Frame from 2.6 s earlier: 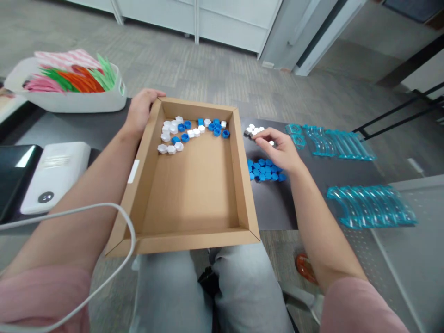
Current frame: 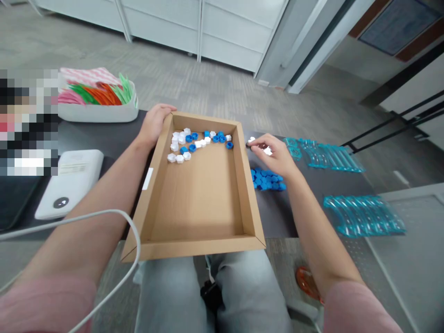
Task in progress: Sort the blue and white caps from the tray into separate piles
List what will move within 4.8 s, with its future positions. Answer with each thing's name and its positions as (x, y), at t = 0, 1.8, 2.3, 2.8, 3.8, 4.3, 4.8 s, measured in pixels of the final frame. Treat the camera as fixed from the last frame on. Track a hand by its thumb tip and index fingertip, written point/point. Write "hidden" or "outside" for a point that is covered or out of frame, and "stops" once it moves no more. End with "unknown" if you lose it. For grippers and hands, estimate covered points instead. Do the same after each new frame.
blue cap: (230, 145) (256, 169) (263, 168) (263, 168) (263, 168) (263, 168) hidden
blue cap: (222, 139) (222, 139) (222, 139) (221, 138) (272, 152) (267, 167) (265, 171)
right hand: (248, 146)/(246, 147) (256, 163)/(251, 164) (260, 159)/(257, 160) (222, 142)/(219, 139) (269, 151)/(271, 150) (264, 162)/(263, 161) (261, 163)/(258, 162)

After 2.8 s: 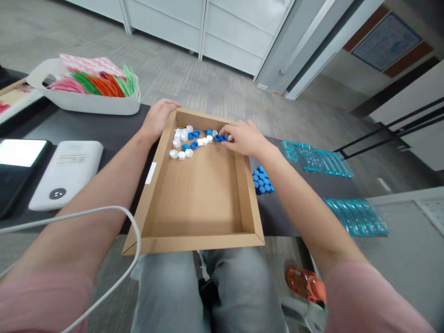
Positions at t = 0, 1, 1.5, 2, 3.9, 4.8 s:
blue cap: (223, 138) (271, 154) (266, 169) (264, 172) (264, 172) hidden
blue cap: (217, 139) (217, 139) (217, 139) (217, 139) (265, 174) hidden
white cap: (230, 138) (230, 138) (230, 138) (230, 138) (230, 138) (251, 135)
left hand: (179, 101)/(178, 109) (173, 107)/(173, 109) (167, 110)/(169, 109) (168, 109)/(170, 109) (169, 113)/(169, 109) (176, 105)/(178, 109)
right hand: (223, 142)/(220, 139) (269, 153)/(270, 153) (262, 164)/(262, 163) (260, 164)/(257, 163) (264, 172)/(267, 170) (214, 142)/(218, 140)

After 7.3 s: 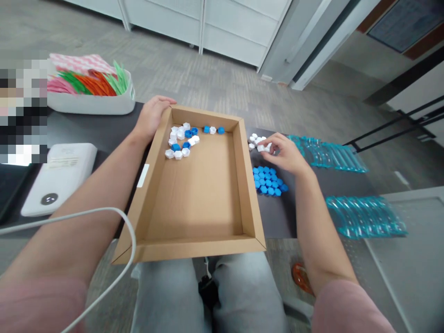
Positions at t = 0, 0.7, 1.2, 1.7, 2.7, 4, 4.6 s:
white cap: (261, 148) (252, 146) hidden hidden hidden hidden hidden
white cap: (185, 152) (185, 152) (185, 152) (185, 152) (186, 150) (244, 144) (244, 144)
white cap: (178, 154) (178, 154) (178, 154) (178, 154) hidden (193, 138) (194, 142)
left hand: (171, 100)/(172, 105) (172, 103)/(170, 108) (171, 101)/(166, 106) (184, 130)/(179, 123) (185, 151)/(180, 148) (190, 142)/(186, 134) (193, 144)/(188, 141)
right hand: (259, 151)/(257, 145) (252, 149)/(249, 145) (259, 139)/(257, 138) (268, 140)/(265, 141) (273, 130)/(267, 135) (274, 130)/(267, 137) (270, 132)/(268, 137)

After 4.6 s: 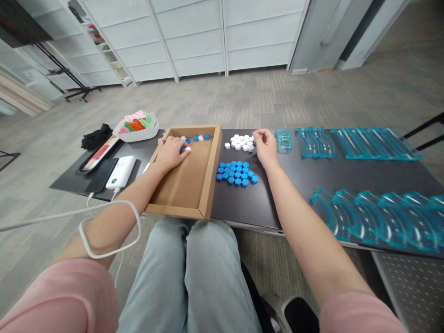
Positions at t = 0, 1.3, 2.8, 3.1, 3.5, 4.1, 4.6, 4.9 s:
white cap: (188, 149) (173, 160) (169, 157) (178, 157) (187, 143) (243, 146) (245, 151) (245, 152)
left hand: (189, 151)/(188, 149) (171, 162)/(173, 160) (173, 159)/(172, 154) (181, 158)/(180, 156) (190, 144)/(193, 141) (239, 150)/(248, 145) (242, 154)/(248, 151) (229, 142)/(232, 136)

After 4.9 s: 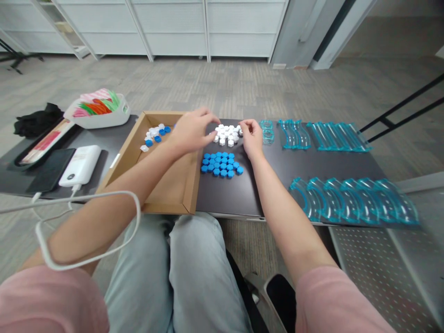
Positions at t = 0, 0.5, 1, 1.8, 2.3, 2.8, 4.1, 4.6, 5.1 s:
white cap: (144, 148) (144, 148) (144, 148) (144, 148) (144, 148) (144, 148) (150, 150) (225, 109) (241, 132)
left hand: (214, 132)/(217, 125) (116, 144)/(124, 140) (125, 152)/(136, 147) (125, 151)/(133, 148) (126, 151)/(132, 149) (125, 149)/(132, 150) (132, 149)/(132, 141) (131, 149)/(130, 141) (127, 151)/(124, 142)
right hand: (238, 118)/(239, 125) (224, 136)/(228, 125) (221, 145)/(226, 123) (212, 140)/(209, 132) (216, 138)/(214, 128) (216, 135)/(217, 124) (156, 151)/(155, 149) (221, 110)/(226, 108) (241, 136)/(244, 133)

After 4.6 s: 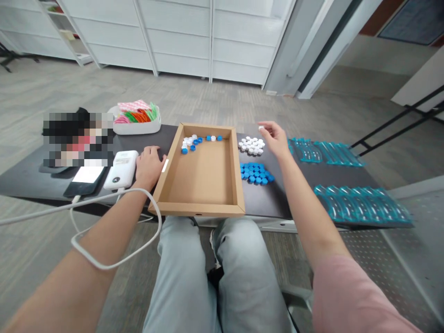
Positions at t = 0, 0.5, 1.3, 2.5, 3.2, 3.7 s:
white cap: (261, 128) (264, 147) hidden hidden hidden hidden
blue cap: (219, 138) (219, 138) (219, 138) hidden (270, 166) hidden
right hand: (255, 127)/(256, 126) (262, 149)/(265, 148) (245, 139)/(246, 139) unknown

